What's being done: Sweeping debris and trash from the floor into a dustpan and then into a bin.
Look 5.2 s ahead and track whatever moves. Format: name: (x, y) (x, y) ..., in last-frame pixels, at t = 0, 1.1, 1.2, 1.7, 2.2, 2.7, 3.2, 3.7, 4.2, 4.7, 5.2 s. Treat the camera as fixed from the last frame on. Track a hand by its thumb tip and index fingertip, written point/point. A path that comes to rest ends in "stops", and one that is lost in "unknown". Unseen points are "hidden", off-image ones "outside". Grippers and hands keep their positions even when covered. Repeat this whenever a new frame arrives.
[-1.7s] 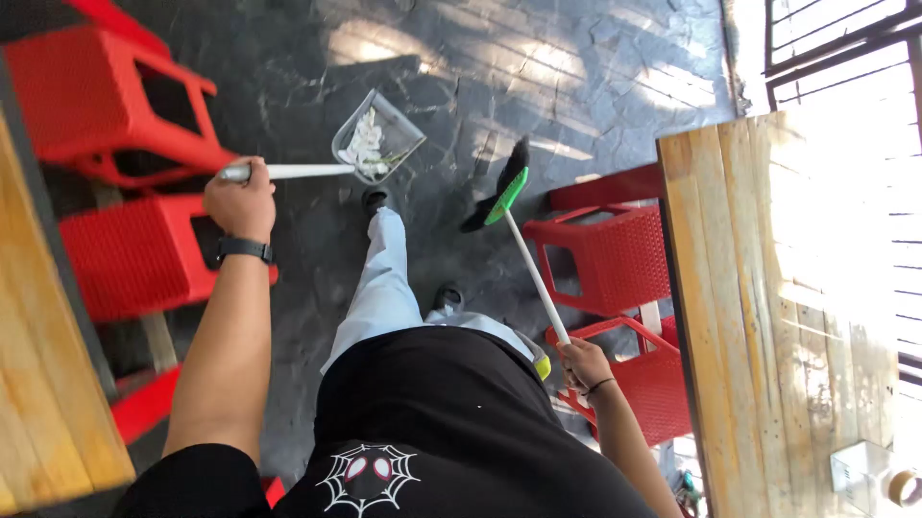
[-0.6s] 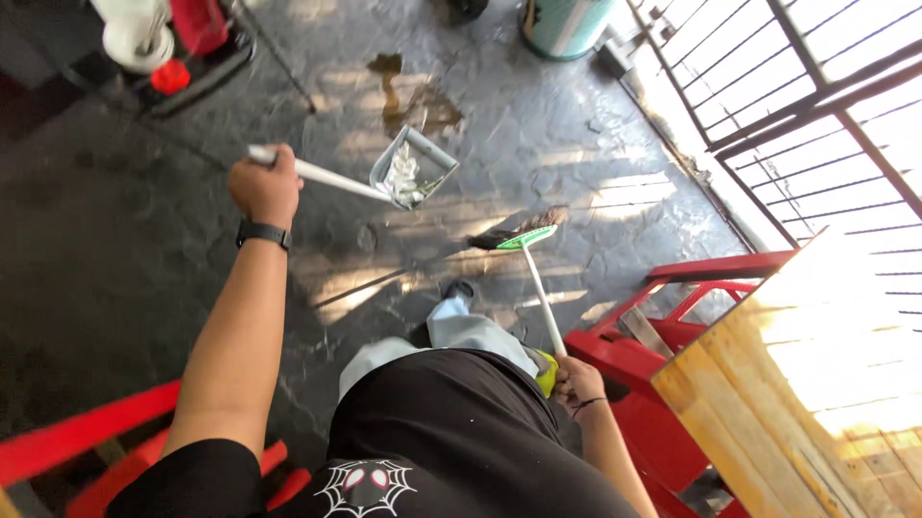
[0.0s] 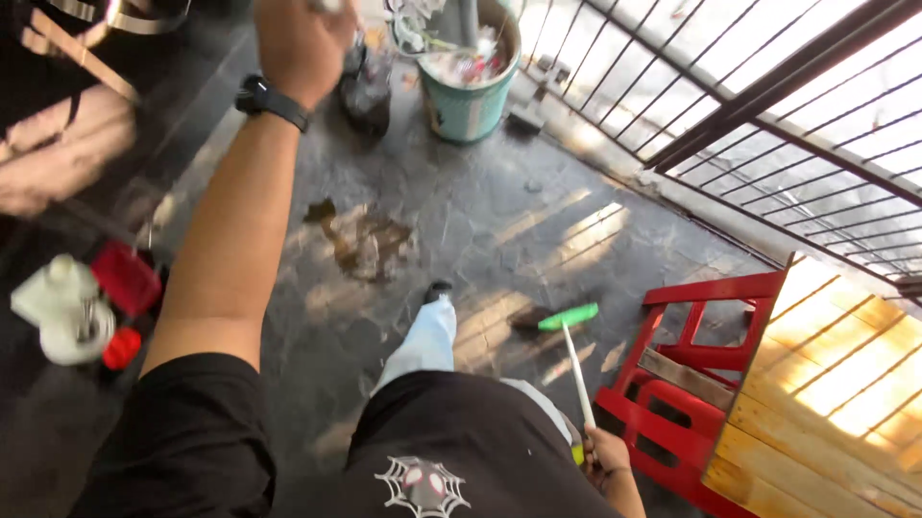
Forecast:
green broom with white handle: (571, 342) (538, 353) (526, 366) (518, 433) (553, 481) (512, 396) (502, 382) (519, 420) (502, 386) (505, 402) (510, 439)
gray long-handled dustpan: hidden outside (463, 57) (505, 343) (533, 320) (547, 297) (543, 289) (537, 288) (538, 290) (530, 291) (523, 293)
right hand: (586, 420)/(589, 438) (485, 479)/(483, 481) (477, 486)/(471, 495) outside (472, 507)/(474, 510) (426, 498)/(428, 499) (430, 475)/(434, 476) (436, 495)/(440, 500) outside (430, 483)/(434, 486) outside

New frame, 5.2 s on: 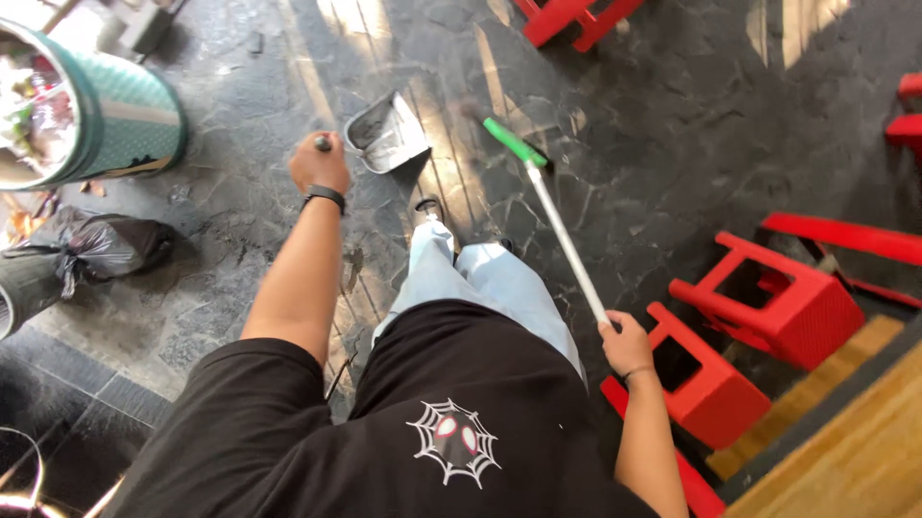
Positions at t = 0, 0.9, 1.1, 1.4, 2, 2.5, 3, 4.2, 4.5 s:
green broom with white handle: (542, 190) (559, 232) (582, 243) (703, 258) (797, 235) (793, 193) (894, 117) outside outside
gray long-handled dustpan: (385, 135) (500, 157) (527, 163) (601, 168) (715, 137) (755, 106) (806, 82) outside outside
left hand: (336, 134)/(331, 138) (467, 153)/(457, 152) (488, 151)/(477, 152) (540, 155)/(527, 156) (664, 115)/(651, 116) (737, 94)/(720, 94) (795, 64)/(777, 69) outside outside
right hand: (601, 324)/(605, 316) (612, 346)/(613, 340) (654, 369)/(649, 360) (715, 380)/(704, 376) (756, 314)/(757, 318) (827, 295)/(816, 293) (880, 219)/(881, 219) outside outside

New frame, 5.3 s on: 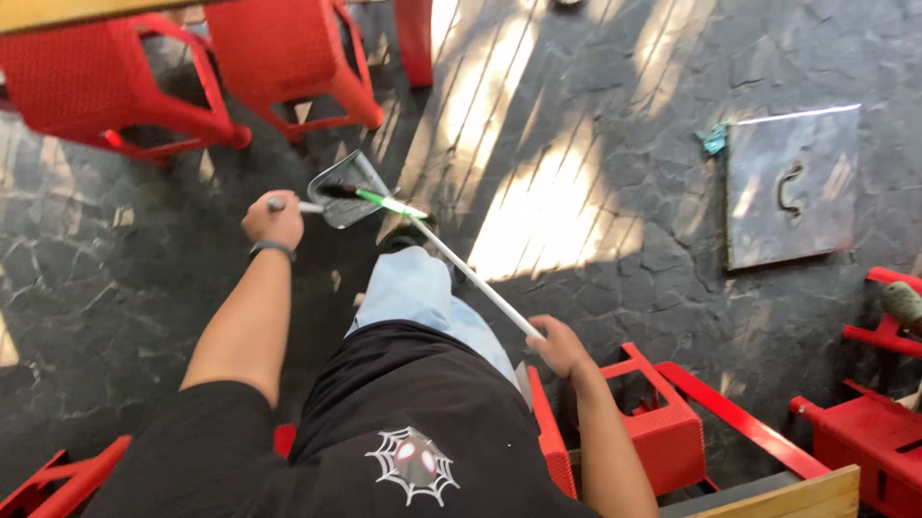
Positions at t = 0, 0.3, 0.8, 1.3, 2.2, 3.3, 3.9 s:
green broom with white handle: (425, 232) (552, 149) outside outside outside outside (650, 7)
gray long-handled dustpan: (344, 194) (396, 143) outside outside outside (588, 25) (571, 66)
crumpled brown paper: hidden outside outside outside outside (550, 30) (521, 88)
left hand: (290, 192)/(289, 192) (334, 163)/(332, 161) (483, 28)/(475, 29) outside outside (566, 44)/(564, 52) (555, 87)/(550, 91)
right hand: (531, 337)/(531, 319) (626, 302)/(623, 312) (747, 120)/(752, 131) (770, 48)/(773, 53) outside (819, 13)/(818, 20) (783, 28)/(780, 28)

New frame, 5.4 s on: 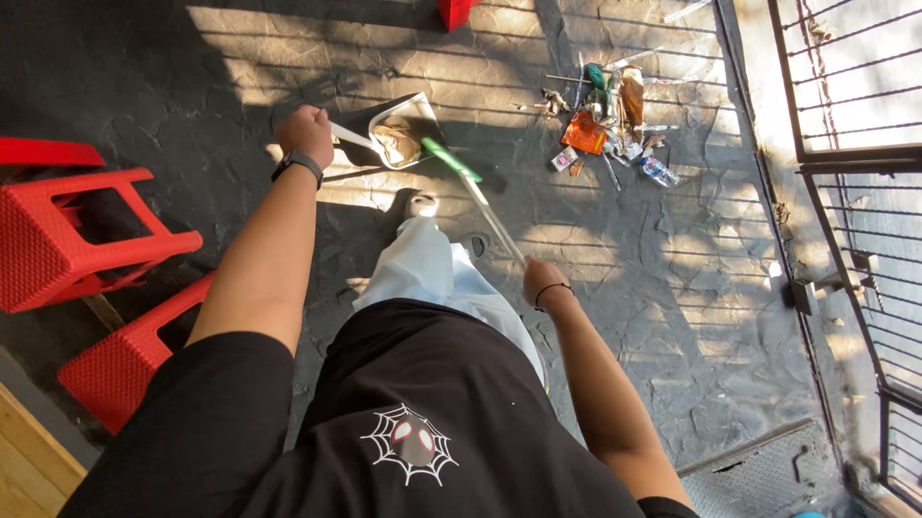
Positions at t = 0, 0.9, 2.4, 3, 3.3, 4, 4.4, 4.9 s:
green broom with white handle: (474, 191) (448, 192) (401, 188) (477, 193) (380, 188) (503, 204) (429, 218) (646, 311)
gray long-handled dustpan: (401, 134) (378, 140) (294, 117) (303, 124) (301, 112) (358, 140) (387, 151) (396, 152)
crumpled brown paper: (398, 144) (381, 146) (309, 116) (317, 128) (315, 119) (353, 141) (371, 158) (383, 151)
left hand: (327, 111)/(324, 118) (311, 115)/(304, 114) (281, 119)/(275, 120) (238, 89)/(236, 96) (243, 93)/(242, 96) (304, 142)/(296, 142) (318, 176)/(312, 169) (322, 185)/(315, 178)
right hand: (534, 277)/(533, 269) (517, 290)/(522, 281) (440, 294)/(447, 282) (482, 291)/(494, 286) (440, 300)/(449, 291) (504, 308)/(509, 311) (517, 315)/(519, 312) (673, 429)/(676, 445)

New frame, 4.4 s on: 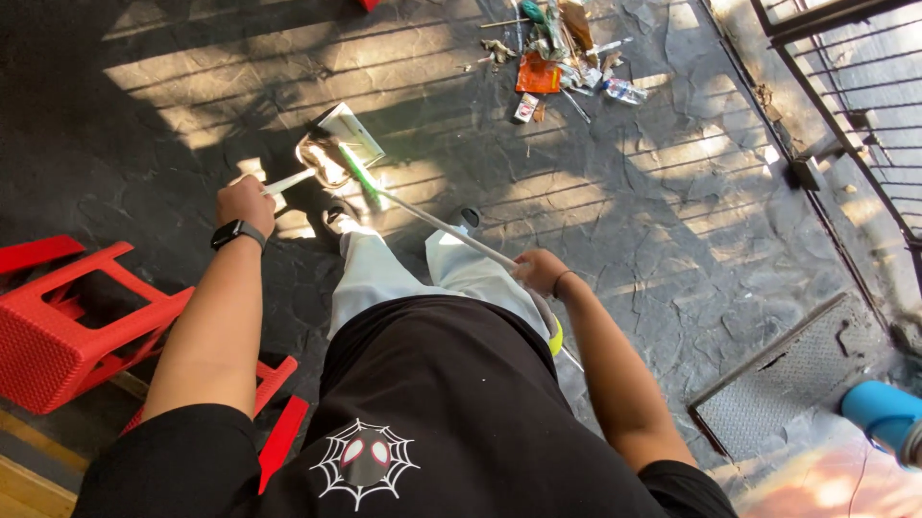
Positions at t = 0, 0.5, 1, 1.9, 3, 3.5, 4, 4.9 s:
green broom with white handle: (401, 204) (646, 234) (581, 231) (441, 169) (449, 154) (406, 156) (389, 171) (403, 157)
gray long-handled dustpan: (336, 150) (346, 147) (346, 150) (313, 157) (309, 161) (273, 165) (226, 173) (224, 177)
crumpled brown paper: (326, 161) (338, 151) (339, 155) (304, 165) (303, 167) (266, 172) (219, 179) (217, 180)
left hand: (275, 195)/(267, 190) (282, 203)/(273, 199) (275, 221)/(267, 214) (271, 202)/(265, 197) (270, 225)/(269, 217) (252, 186)/(257, 191) (185, 198)/(192, 197) (200, 199)/(206, 201)
right hand: (515, 275)/(517, 272) (702, 342)/(708, 357) (588, 316)/(587, 318) (526, 254)/(531, 253) (491, 230)/(499, 228) (509, 250)/(514, 254) (444, 258)/(455, 258) (449, 259)/(460, 263)

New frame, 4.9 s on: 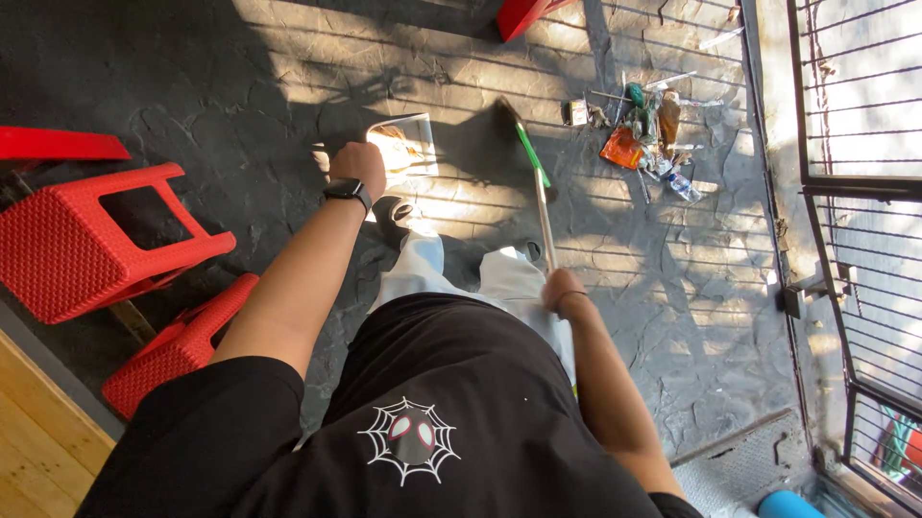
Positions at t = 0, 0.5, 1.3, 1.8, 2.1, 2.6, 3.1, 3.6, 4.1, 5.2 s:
green broom with white handle: (539, 183) (502, 217) (575, 233) (617, 205) (583, 214) (617, 208) (572, 226) (615, 201) (562, 232) (528, 219)
gray long-handled dustpan: (401, 148) (427, 160) (502, 190) (502, 190) (501, 192) (500, 190) (498, 190) (499, 190) (487, 187) (439, 165)
crumpled brown paper: (393, 150) (419, 162) (495, 193) (496, 194) (494, 195) (492, 196) (492, 196) (491, 197) (480, 193) (434, 162)
left hand: (372, 161)/(372, 164) (399, 184)/(391, 181) (459, 214)/(452, 214) (456, 207)/(448, 210) (450, 209)/(443, 211) (458, 211)/(448, 214) (459, 214)/(451, 218) (460, 224)/(454, 226) (452, 209)/(445, 209) (426, 164)/(419, 162)
right hand: (551, 287)/(557, 293) (592, 314)/(585, 316) (627, 324)/(629, 326) (653, 307)/(656, 310) (619, 299)/(618, 296) (680, 299)/(675, 288) (635, 298)/(634, 301) (652, 299)/(653, 289) (643, 332)/(637, 316) (601, 344)/(607, 328)

